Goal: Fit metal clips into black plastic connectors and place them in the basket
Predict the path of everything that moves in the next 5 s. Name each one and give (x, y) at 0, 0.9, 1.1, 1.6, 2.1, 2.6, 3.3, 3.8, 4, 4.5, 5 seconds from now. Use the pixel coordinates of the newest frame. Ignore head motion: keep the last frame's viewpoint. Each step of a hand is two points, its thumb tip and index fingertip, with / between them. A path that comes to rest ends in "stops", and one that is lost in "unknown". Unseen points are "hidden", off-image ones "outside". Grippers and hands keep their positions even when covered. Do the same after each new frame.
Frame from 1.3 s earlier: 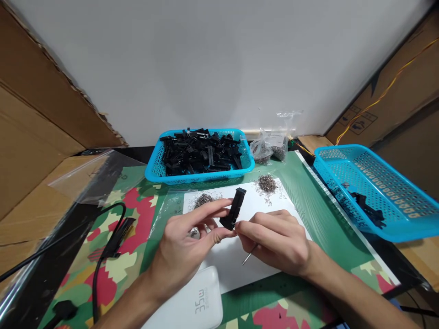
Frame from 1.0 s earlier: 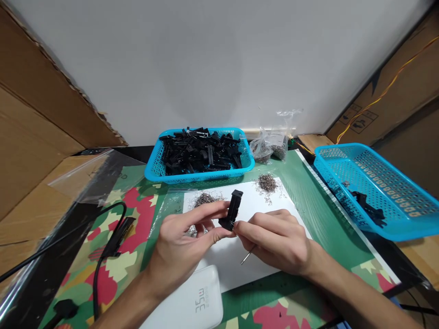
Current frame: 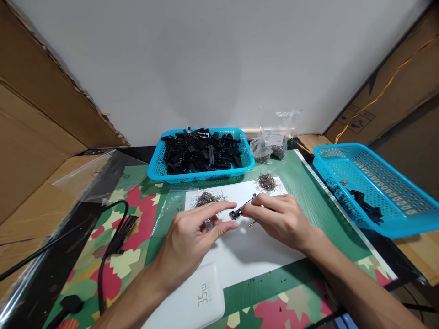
black plastic connector: (243, 207) (239, 220) (236, 222) (234, 223) (232, 222) (199, 188) (210, 190) (213, 191) (214, 192) (221, 198) (223, 202)
thin metal pin tool: (254, 222) (250, 197) (240, 197) (238, 201) (238, 206) (235, 210) (230, 215) (249, 197) (272, 186) (272, 190) (281, 182)
left hand: (233, 221)/(237, 207) (227, 227)/(231, 230) (227, 226)/(232, 229) (226, 226)/(230, 233) (227, 225)/(232, 238) (210, 188)/(203, 186) (207, 192)/(204, 189) (212, 195)/(207, 193) (215, 198)/(208, 195) (222, 204)/(217, 202) (225, 207)/(219, 204)
right hand: (254, 207)/(243, 212) (238, 205)/(241, 213) (231, 205)/(235, 214) (230, 209)/(235, 222) (231, 212)/(235, 226) (230, 208)/(227, 215) (227, 221)/(223, 222) (248, 199)/(242, 199) (269, 189)/(267, 192) (267, 198)/(268, 202) (270, 187)/(272, 193)

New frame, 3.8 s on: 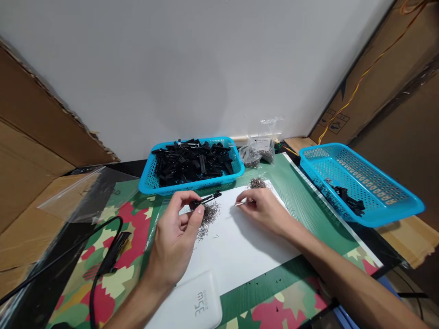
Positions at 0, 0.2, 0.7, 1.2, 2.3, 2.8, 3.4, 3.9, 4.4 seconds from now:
black plastic connector: (205, 200) (207, 201) (214, 206) (216, 210) (219, 212) (220, 213) (222, 214) (227, 212) (223, 224)
thin metal pin tool: (242, 203) (264, 190) (264, 194) (270, 186) (265, 193) (262, 192) (262, 192) hidden hidden
left hand: (204, 204)/(200, 203) (207, 207)/(201, 205) (215, 213)/(210, 211) (218, 215)/(213, 213) (220, 219)/(217, 214) (221, 219)/(219, 216) (223, 221)/(221, 218) (226, 225)/(231, 219) (233, 229)/(236, 229)
right hand: (241, 205)/(235, 206) (261, 194)/(259, 197) (260, 203)/(261, 206) (261, 191)/(263, 197) (259, 200)/(260, 203) (256, 200)/(256, 199) (256, 201)/(255, 202) (248, 204)/(249, 206) (227, 225)/(231, 223)

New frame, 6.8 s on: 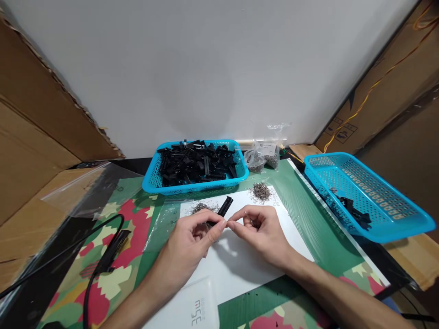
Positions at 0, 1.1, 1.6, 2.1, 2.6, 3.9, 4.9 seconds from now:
black plastic connector: (223, 209) (240, 240) (239, 240) (238, 239) (238, 234) (239, 233) (297, 175)
left hand: (229, 221)/(228, 229) (239, 251)/(246, 251) (235, 247)/(239, 261) (235, 247)/(241, 255) (236, 244)/(245, 243) (233, 242)/(241, 240) (216, 220)/(220, 196)
right hand: (230, 225)/(229, 227) (251, 231)/(252, 235) (249, 229)/(253, 237) (248, 233)/(250, 236) (253, 204)/(241, 206) (250, 204)/(243, 216) (304, 185)/(303, 186)

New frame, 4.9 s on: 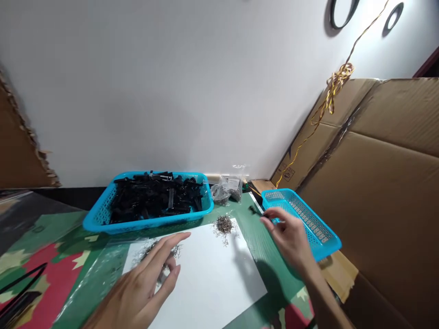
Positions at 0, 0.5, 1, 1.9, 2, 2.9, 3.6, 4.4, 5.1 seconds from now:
black plastic connector: (257, 212) (286, 225) (291, 224) hidden hidden hidden hidden hidden hidden
black plastic connector: hidden hidden hidden hidden hidden hidden hidden (180, 199) (189, 254)
right hand: (261, 221)/(261, 221) (292, 223)/(295, 227) (291, 220)/(293, 223) (295, 218)/(295, 214) (293, 219)/(294, 219) (284, 234)/(291, 237) (269, 210)/(267, 211) (177, 204)/(181, 203) (205, 251)/(203, 240)

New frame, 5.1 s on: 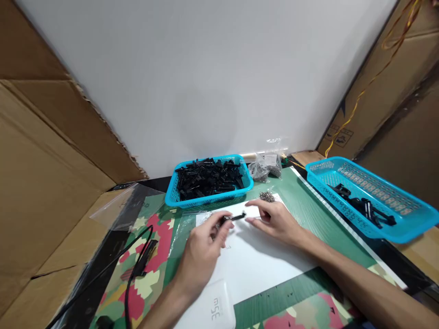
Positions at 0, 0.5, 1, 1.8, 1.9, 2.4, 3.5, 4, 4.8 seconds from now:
black plastic connector: (233, 218) (214, 206) (219, 210) (228, 216) (229, 216) (229, 218) (230, 217) (234, 218) (236, 218)
thin metal pin tool: hidden (232, 241) (233, 240) hidden hidden hidden (246, 237) (242, 246) (243, 244)
left hand: (229, 220)/(230, 217) (216, 212)/(215, 210) (225, 217)/(223, 215) (236, 226)/(237, 229) (236, 226)/(238, 230) (233, 228)/(237, 228) (229, 222)/(223, 211) (232, 226)/(234, 214) (233, 223)/(237, 218)
right hand: (247, 217)/(244, 208) (234, 245)/(226, 245) (236, 243)/(234, 243) (239, 228)/(235, 231) (242, 225)/(237, 225) (241, 230)/(237, 232) (248, 226)/(242, 233) (246, 231)/(240, 230) (245, 233)/(238, 229)

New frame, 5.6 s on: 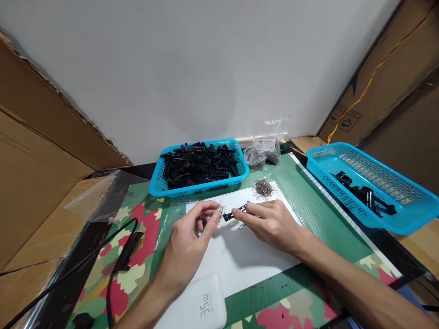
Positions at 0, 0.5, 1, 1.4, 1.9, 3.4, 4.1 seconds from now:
black plastic connector: (235, 213) (233, 221) (233, 225) (239, 225) (235, 230) (220, 208) (221, 213)
thin metal pin tool: (239, 227) (239, 230) (240, 227) (240, 218) (240, 206) hidden hidden
left hand: (220, 212)/(220, 208) (224, 228)/(226, 222) (225, 230)/(228, 224) (230, 232)/(233, 229) (232, 236)/(233, 237) (216, 219)/(212, 217) (219, 220)/(215, 219)
right hand: (247, 213)/(235, 214) (242, 221)/(236, 225) (242, 225)/(241, 229) (251, 203)/(243, 208) (229, 216)/(234, 224) (268, 188)/(273, 200) (268, 205)/(265, 207)

